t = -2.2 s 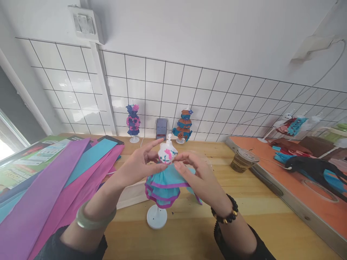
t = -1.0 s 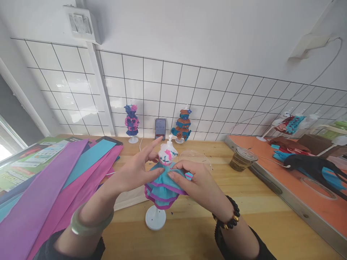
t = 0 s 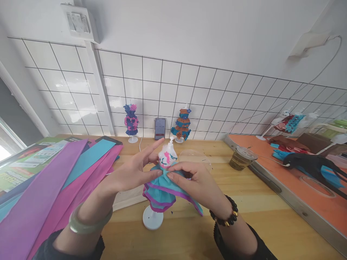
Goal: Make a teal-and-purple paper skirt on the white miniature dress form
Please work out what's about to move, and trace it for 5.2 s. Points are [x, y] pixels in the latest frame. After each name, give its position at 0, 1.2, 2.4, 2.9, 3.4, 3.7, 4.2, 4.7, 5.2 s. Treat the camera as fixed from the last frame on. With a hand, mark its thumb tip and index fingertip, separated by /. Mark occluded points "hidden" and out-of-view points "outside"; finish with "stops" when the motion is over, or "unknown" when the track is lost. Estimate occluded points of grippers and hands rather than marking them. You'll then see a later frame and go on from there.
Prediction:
white miniature dress form with tiered skirt: [162, 181] [160, 178] [160, 180] [159, 172] [161, 179] [162, 179] stops
teal paper strip with purple edge: [173, 186] [176, 171] [166, 168] [167, 165] [170, 175] [169, 178] [170, 177] [171, 180] [173, 183]
left hand: [162, 171]/[163, 138] [162, 160]/[160, 136] [165, 159]/[160, 138] [163, 157]/[161, 137] [162, 164]/[164, 140] [162, 164]/[161, 137] [164, 166]/[161, 135] stops
right hand: [170, 174]/[165, 177] [168, 174]/[169, 166] [168, 172]/[163, 176] [163, 182]/[157, 184] [170, 167]/[167, 167] [168, 168]/[167, 169] [170, 166]/[170, 169] [172, 169]/[170, 173] [171, 173]/[168, 176]

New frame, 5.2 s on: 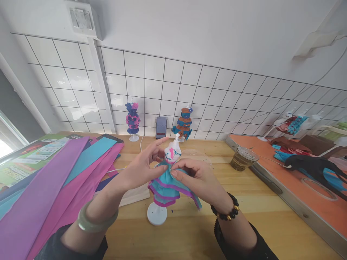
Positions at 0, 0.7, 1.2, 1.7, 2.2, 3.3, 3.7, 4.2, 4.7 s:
teal paper strip with purple edge: [175, 182] [176, 183] [181, 185] [181, 187] [181, 186] [180, 184] [179, 184] [180, 183] [180, 181]
left hand: [167, 167]/[169, 139] [169, 168]/[169, 138] [171, 173]/[173, 139] [171, 173]/[174, 140] [170, 172]/[174, 139] [172, 169]/[175, 140] [171, 168]/[175, 141] [171, 168]/[177, 145] [172, 168]/[179, 147]
right hand: [173, 172]/[171, 175] [173, 171]/[176, 177] [176, 175]/[182, 184] [176, 178]/[180, 183] [177, 173]/[173, 178] [177, 172]/[175, 175] stops

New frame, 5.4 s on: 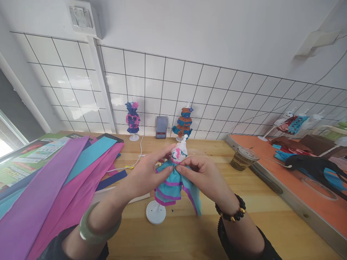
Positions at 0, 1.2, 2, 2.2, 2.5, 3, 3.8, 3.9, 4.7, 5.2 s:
teal paper strip with purple edge: [183, 183] [178, 182] [176, 182] [177, 185] [176, 185] [176, 180] [175, 181] stops
left hand: [172, 167]/[178, 145] [176, 166]/[168, 135] [171, 168]/[170, 138] [169, 168]/[171, 139] [171, 168]/[172, 140] [173, 168]/[173, 141] [174, 168]/[173, 143] [174, 168]/[173, 144] [171, 169]/[173, 139] [170, 167]/[173, 140]
right hand: [177, 167]/[177, 173] [177, 170]/[177, 173] [175, 173]/[178, 178] [176, 174]/[174, 180] [175, 172]/[172, 176] [175, 169]/[175, 174] [175, 170]/[175, 174] [176, 171]/[173, 175] [176, 170]/[177, 174] [176, 173]/[172, 178]

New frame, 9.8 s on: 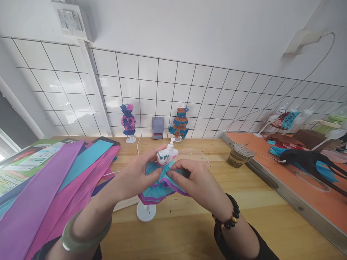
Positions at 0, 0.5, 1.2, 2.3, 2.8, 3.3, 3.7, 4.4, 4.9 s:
teal paper strip with purple edge: [168, 181] [167, 182] [169, 181] [161, 173] [159, 166] [159, 167] [165, 171] [164, 177] [165, 178]
left hand: [162, 168]/[171, 152] [163, 169]/[172, 151] [163, 170]/[171, 149] [162, 161]/[162, 143] [156, 159]/[158, 154] [157, 159]/[158, 156] [160, 162]/[160, 140] [160, 168]/[162, 140] [165, 167]/[172, 152]
right hand: [172, 172]/[171, 179] [170, 173]/[163, 179] [170, 170]/[169, 174] [164, 173]/[159, 172] [162, 176]/[158, 180] [162, 177]/[157, 185] [174, 163]/[170, 158] [167, 167]/[163, 159] [168, 168]/[166, 164]

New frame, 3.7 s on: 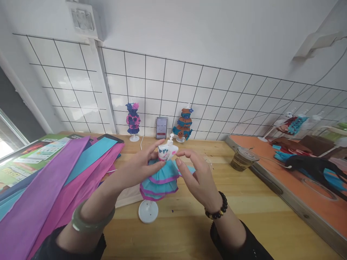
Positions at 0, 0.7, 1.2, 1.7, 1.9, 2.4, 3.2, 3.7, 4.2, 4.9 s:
white miniature dress form with tiered skirt: [159, 176] [161, 179] [162, 179] [161, 178] [161, 178] [153, 171] [123, 155] [129, 158] [135, 162] [137, 163]
teal paper strip with purple edge: [171, 170] [170, 176] [171, 177] [169, 177] [170, 177] [167, 165] [134, 149] [140, 152] [146, 153] [148, 153]
black-handled scissors: hidden hidden hidden hidden hidden hidden [160, 159] [172, 160] [181, 188] [186, 208]
thin white tape roll: hidden hidden hidden hidden hidden hidden [154, 171] [154, 171] [162, 182] [164, 181]
left hand: [166, 161]/[166, 140] [166, 167]/[168, 140] [171, 166]/[178, 151] [168, 166]/[176, 151] [167, 168]/[175, 150] [157, 157]/[161, 154] [125, 141]/[128, 136] [133, 144]/[137, 137] [139, 145]/[139, 141] [140, 146]/[140, 143]
right hand: [180, 163]/[176, 157] [173, 167]/[169, 158] [173, 168]/[172, 164] [173, 167]/[174, 167] [173, 168]/[174, 168] [198, 156]/[199, 146] [159, 166]/[161, 160] [168, 161]/[167, 165] [179, 197]/[181, 195] [187, 217]/[187, 218]

